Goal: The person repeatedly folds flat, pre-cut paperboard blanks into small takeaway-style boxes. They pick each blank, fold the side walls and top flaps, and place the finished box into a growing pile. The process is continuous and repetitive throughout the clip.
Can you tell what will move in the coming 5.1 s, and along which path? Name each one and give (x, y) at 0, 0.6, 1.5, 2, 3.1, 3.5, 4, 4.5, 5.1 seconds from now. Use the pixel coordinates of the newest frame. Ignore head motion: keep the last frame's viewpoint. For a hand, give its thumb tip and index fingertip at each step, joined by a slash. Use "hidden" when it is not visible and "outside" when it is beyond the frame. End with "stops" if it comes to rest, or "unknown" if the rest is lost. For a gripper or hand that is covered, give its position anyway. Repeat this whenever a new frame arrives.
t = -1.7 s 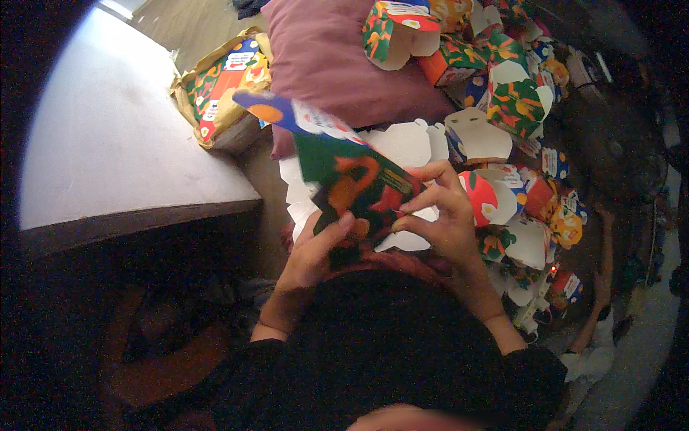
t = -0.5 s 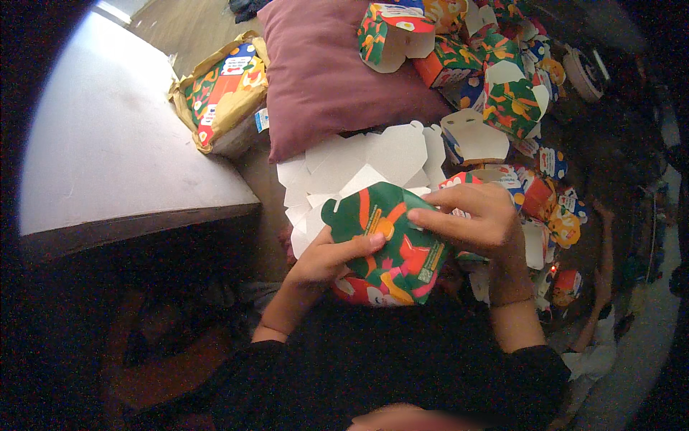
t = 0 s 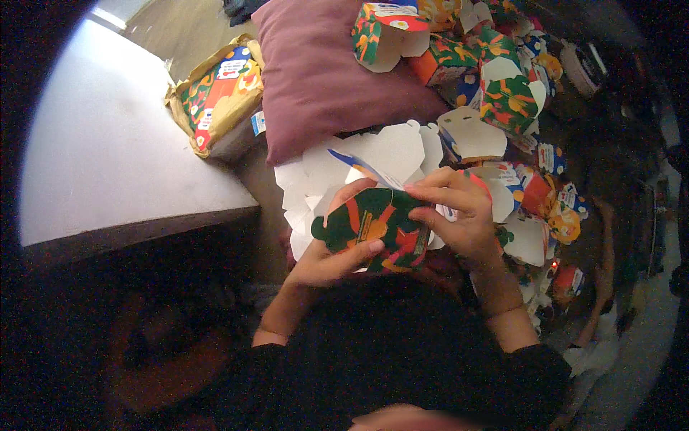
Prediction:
colorful paperboard takeaway box: (375, 221) (347, 211) (356, 190) (373, 202) (390, 228) (381, 219) (563, 192) (560, 218) (560, 218)
colorful paperboard takeaway box: hidden hidden hidden hidden (350, 174) (350, 174) (350, 174) (363, 192) (359, 194)
left hand: (384, 247)/(368, 185) (316, 200)/(352, 175) (369, 209)/(379, 201) (369, 222)/(358, 172) (386, 239)/(390, 200) (390, 252)/(393, 200) (353, 196)/(333, 170) (336, 204)/(305, 180) (334, 203)/(304, 177)
right hand: (416, 212)/(409, 186) (401, 244)/(405, 227) (404, 212)/(422, 208) (403, 242)/(411, 152) (429, 207)/(411, 191) (414, 226)/(402, 176) (540, 244)/(595, 172) (403, 204)/(430, 172) (420, 202)/(408, 193)

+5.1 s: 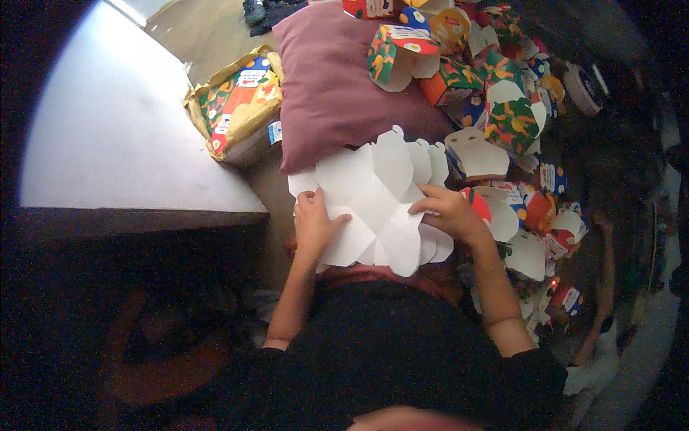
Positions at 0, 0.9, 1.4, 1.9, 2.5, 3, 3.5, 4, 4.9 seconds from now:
colorful paperboard takeaway box: (368, 205) (333, 168) (371, 198) (392, 239) (385, 228) (382, 211) (349, 183) (362, 176) (378, 210)
left hand: (342, 214)/(315, 187) (380, 234)/(389, 211) (380, 232)/(383, 196) (385, 238)/(395, 195) (386, 233)/(392, 210) (395, 243)/(390, 195) (346, 189)/(374, 176) (386, 216)/(384, 200) (378, 225)/(376, 191)
right hand: (425, 216)/(414, 207) (407, 219)/(414, 210) (402, 218)/(417, 156) (418, 194)/(413, 180) (423, 213)/(413, 195) (418, 203)/(415, 175) (409, 230)/(402, 198) (402, 214)/(412, 201) (417, 243)/(426, 138)

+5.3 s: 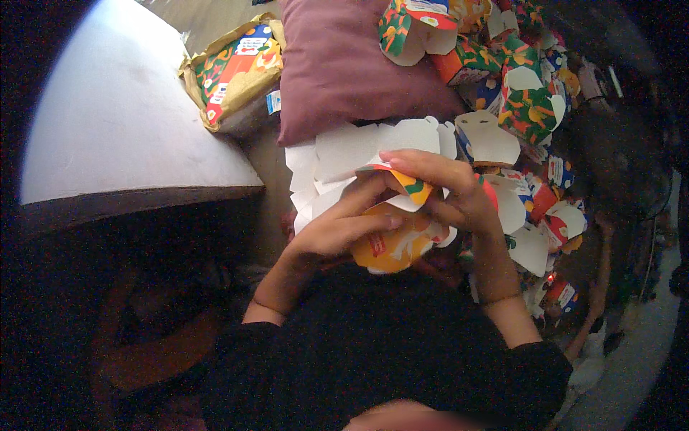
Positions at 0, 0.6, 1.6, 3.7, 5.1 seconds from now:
colorful paperboard takeaway box: (396, 215) (394, 195) (531, 188) (574, 156) (574, 156)
colorful paperboard takeaway box: hidden (337, 162) (337, 162) (316, 179) (395, 213)
left hand: (400, 216)/(407, 176) (394, 206)/(399, 186) (391, 213)/(389, 168) (373, 249)/(379, 208) (401, 220)/(402, 203)
right hand: (414, 199)/(399, 159) (438, 174)/(426, 158) (517, 259)/(578, 175) (409, 231)/(421, 222) (448, 189)/(444, 166)

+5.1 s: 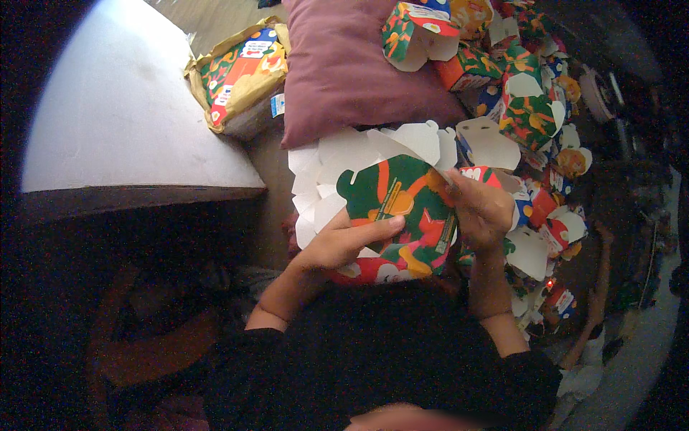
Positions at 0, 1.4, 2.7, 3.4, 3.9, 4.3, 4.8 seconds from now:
colorful paperboard takeaway box: (573, 159) (573, 159) (573, 159) (573, 159) (573, 159) (573, 159) (570, 140)
colorful paperboard takeaway box: (396, 215) (395, 197) (376, 197) (403, 180) (399, 207) (403, 213) (384, 189)
green and yellow patterned takeaway box: (531, 111) (531, 111) (531, 111) (531, 111) (531, 111) (531, 111) (531, 152)
left hand: (401, 222)/(403, 207) (305, 166)/(402, 162) (386, 241)/(392, 192) (365, 189)/(398, 165) (391, 192)/(394, 174) (412, 218)/(409, 186) (384, 192)/(374, 164)
right hand: (448, 192)/(445, 170) (423, 251)/(424, 219) (417, 254)/(448, 150) (437, 158)/(432, 140) (437, 190)/(425, 177) (445, 210)/(443, 181) (563, 151)/(564, 149)

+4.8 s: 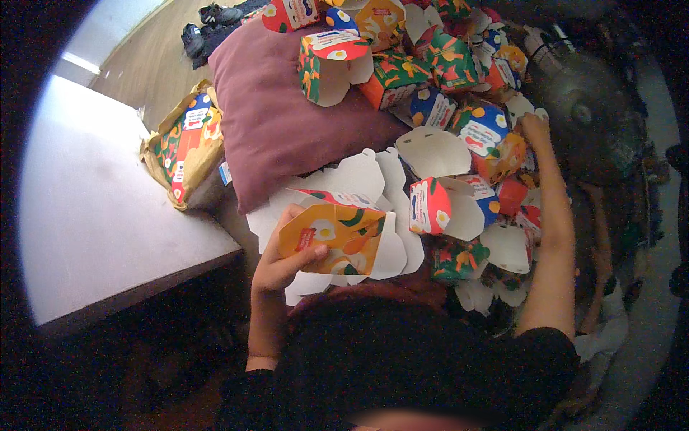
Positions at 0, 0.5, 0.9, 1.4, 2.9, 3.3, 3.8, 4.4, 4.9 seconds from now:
colorful paperboard takeaway box: (525, 113) (525, 240) (517, 223) stops
colorful paperboard takeaway box: (336, 232) (327, 222) (361, 248) (372, 248) (167, 140) stops
colorful paperboard takeaway box: (339, 192) (339, 192) (339, 192) (339, 192) (339, 192) (318, 239) (321, 243) (327, 264) (259, 242)
green and yellow patterned takeaway box: (488, 138) (490, 157) stops
left hand: (324, 246)/(310, 221) (319, 235)/(308, 208) (348, 273)/(342, 241) (359, 302)/(372, 291) (297, 250)/(270, 231) (282, 250)/(269, 241) (283, 247)/(273, 237) (304, 257)/(281, 236) (330, 289)/(330, 246)
right hand: (523, 126)/(523, 123) (538, 245)/(533, 227) (466, 233)/(460, 167) (422, 294)/(401, 203) (354, 231)/(315, 198) (401, 224)/(390, 209) (391, 230)/(381, 215) (401, 239)/(407, 233) (353, 269)/(365, 252)

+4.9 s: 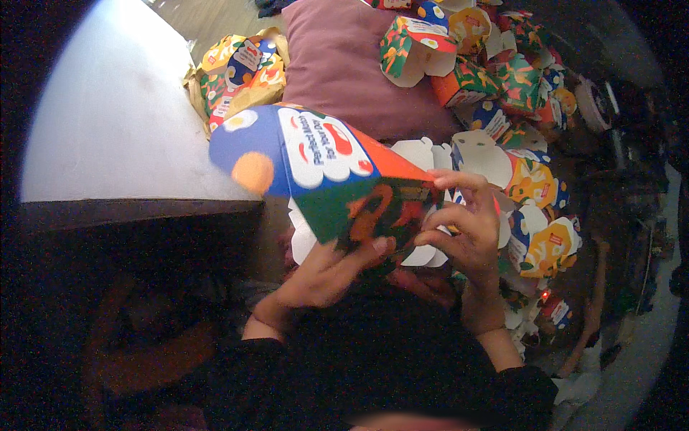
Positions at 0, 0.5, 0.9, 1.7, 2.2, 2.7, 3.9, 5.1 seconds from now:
colorful paperboard takeaway box: (339, 178) (344, 168) (372, 210) (402, 253) (380, 237) (383, 235) (371, 177) (370, 181)
left hand: (388, 250)/(391, 210) (378, 224)/(383, 213) (374, 221)/(380, 184) (396, 259)/(418, 229) (381, 230)/(388, 216) (389, 243)/(396, 217) (395, 225)/(399, 208) (380, 217)/(386, 202)
right hand: (410, 238)/(427, 224) (413, 218)/(432, 210) (423, 249)/(437, 193) (426, 227)/(417, 202) (428, 219)/(416, 199) (430, 224)/(419, 200) (408, 219)/(421, 209) (412, 217)/(424, 213)

